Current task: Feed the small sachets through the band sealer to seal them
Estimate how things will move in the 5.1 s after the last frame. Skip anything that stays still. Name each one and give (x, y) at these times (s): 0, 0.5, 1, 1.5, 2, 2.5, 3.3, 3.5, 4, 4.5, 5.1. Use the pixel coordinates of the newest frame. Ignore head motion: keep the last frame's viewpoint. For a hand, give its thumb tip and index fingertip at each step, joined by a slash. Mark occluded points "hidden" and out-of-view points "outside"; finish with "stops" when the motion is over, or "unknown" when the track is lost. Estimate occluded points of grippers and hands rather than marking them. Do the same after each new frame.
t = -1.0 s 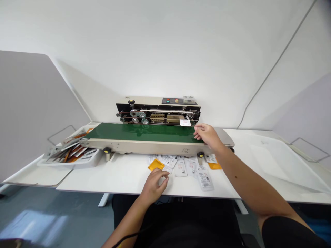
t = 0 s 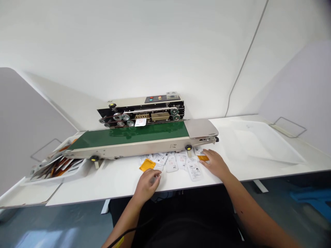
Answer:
orange sachet: (203, 158) (211, 162) (169, 185) (162, 184) (166, 182) (184, 117) (173, 120) (172, 120) (178, 118) (171, 119) (156, 121)
left hand: (159, 176)/(161, 175) (159, 177)/(161, 175) (163, 189)/(164, 180) (158, 178)/(159, 171) (158, 179)/(155, 176) (156, 178)/(157, 172) (159, 182)/(160, 182) (159, 182)/(160, 181) (158, 182)/(160, 181) (158, 183)/(159, 185) (160, 183)/(161, 184)
right hand: (201, 160)/(201, 152) (217, 159)/(213, 159) (168, 172)/(167, 173) (164, 177)/(160, 177) (169, 174)/(170, 176) (190, 116)/(191, 116) (177, 120)/(180, 117) (179, 120)/(182, 116) (185, 118)/(189, 116) (176, 119)/(182, 119) (211, 161)/(211, 156)

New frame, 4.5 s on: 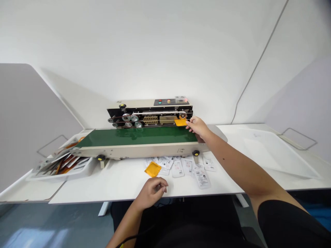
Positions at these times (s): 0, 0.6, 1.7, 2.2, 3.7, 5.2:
orange sachet: (180, 123) (165, 124) (165, 124) (165, 124) hidden hidden
small white sachet with red print: (209, 165) (209, 165) (212, 166) (214, 167) (186, 127) (151, 133)
left hand: (165, 188)/(166, 189) (167, 187)/(168, 188) (168, 187)/(169, 187) (167, 188)/(169, 188) (164, 184)/(165, 179) (165, 187)/(167, 183)
right hand: (185, 122)/(191, 123) (219, 168)/(218, 163) (217, 167)/(210, 159) (217, 168)/(217, 165) (193, 128)/(194, 126) (196, 146)/(195, 145)

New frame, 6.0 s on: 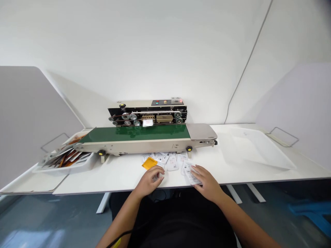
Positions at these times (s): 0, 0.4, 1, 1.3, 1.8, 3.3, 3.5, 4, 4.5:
white printed sachet: (192, 176) (170, 170) (163, 174) (172, 180) (185, 118) (148, 122) stops
white sachet with black print: hidden hidden hidden hidden (184, 170) (178, 187) (177, 184) (172, 175) (168, 178)
left hand: (163, 177)/(164, 176) (162, 179)/(163, 169) (159, 174)/(155, 171) (162, 177)/(160, 168) (161, 178)/(162, 168) (163, 180)/(166, 174) (166, 184)/(168, 173) (168, 185)/(172, 174) (166, 186)/(167, 168)
right hand: (195, 183)/(190, 171) (173, 171)/(171, 171) (168, 174)/(167, 167) (177, 181)/(175, 178) (190, 123)/(188, 121) (180, 186)/(171, 181) (179, 183)/(170, 181) (178, 172)/(172, 166) (170, 184)/(169, 165)

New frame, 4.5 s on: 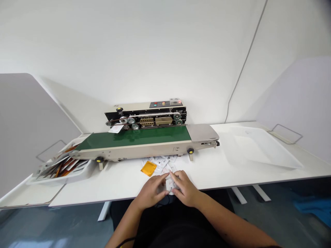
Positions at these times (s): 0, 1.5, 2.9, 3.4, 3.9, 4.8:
white sachet with black print: (170, 185) (169, 185) (114, 131) stops
white sachet with pink mark: (169, 167) (169, 167) (169, 167) (169, 173) (169, 177) (174, 185)
left hand: (168, 192)/(168, 173) (164, 182)/(162, 179) (162, 182)/(163, 174) (162, 178)/(163, 172) (170, 184)/(170, 170) (170, 197)/(169, 176)
right hand: (172, 190)/(170, 170) (174, 184)/(171, 179) (183, 126)/(184, 121) (169, 199)/(163, 178) (172, 182)/(167, 173) (177, 193)/(169, 184)

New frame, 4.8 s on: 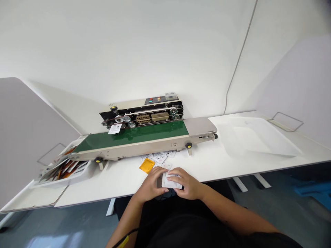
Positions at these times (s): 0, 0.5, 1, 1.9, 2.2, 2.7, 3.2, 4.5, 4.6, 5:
white sachet with pink mark: (172, 180) (172, 181) (164, 171) (179, 119) (172, 120) (161, 127) (146, 131) (166, 121) (160, 121) (143, 125)
white sachet with black text: hidden hidden (172, 180) (161, 172) (161, 172) (161, 173) (162, 173) (162, 170) (161, 170) (159, 174)
left hand: (170, 192)/(168, 172) (169, 190)/(168, 172) (163, 182)/(159, 168) (162, 184)/(160, 165) (163, 184)/(161, 166) (163, 185)/(161, 167) (164, 186)/(165, 173) (164, 188)/(166, 177) (164, 188)/(165, 177) (155, 173)/(155, 168)
right hand: (176, 188)/(168, 180) (176, 191)/(170, 179) (169, 184)/(166, 169) (183, 119)/(182, 117) (175, 120)/(177, 116) (169, 123)/(170, 122) (143, 137)/(148, 133) (177, 124)/(176, 125) (171, 127)/(170, 126) (167, 190)/(157, 170)

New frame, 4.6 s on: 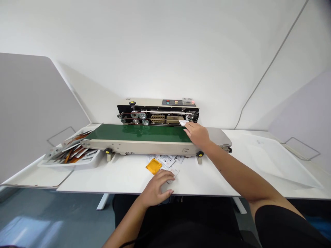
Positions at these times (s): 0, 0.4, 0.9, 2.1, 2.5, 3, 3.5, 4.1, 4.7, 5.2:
white sachet with pink mark: (184, 123) (175, 124) (175, 124) (175, 124) (175, 124) (175, 124) hidden hidden hidden hidden
white sachet with black text: (172, 173) (169, 177) (178, 170) (181, 181) (184, 183) (186, 181) (198, 149) (193, 123) (157, 125) (157, 125)
orange sachet: (154, 166) (154, 166) (154, 166) (154, 166) (154, 166) (154, 166) (154, 166) (154, 166) (158, 165) (167, 171)
left hand: (173, 192)/(175, 181) (164, 174)/(164, 170) (172, 178)/(172, 167) (173, 179)/(174, 177) (176, 187)/(179, 175) (172, 183)/(176, 180) (169, 181)/(169, 177) (170, 182)/(171, 181) (170, 175)/(171, 166) (167, 172)/(170, 165)
right hand: (187, 131)/(185, 130) (173, 194)/(166, 172) (176, 179)/(172, 175) (177, 190)/(173, 174) (178, 188)/(175, 179) (183, 180)/(177, 180) (194, 146)/(190, 144) (192, 126)/(192, 124) (174, 178)/(170, 166) (173, 178)/(171, 164)

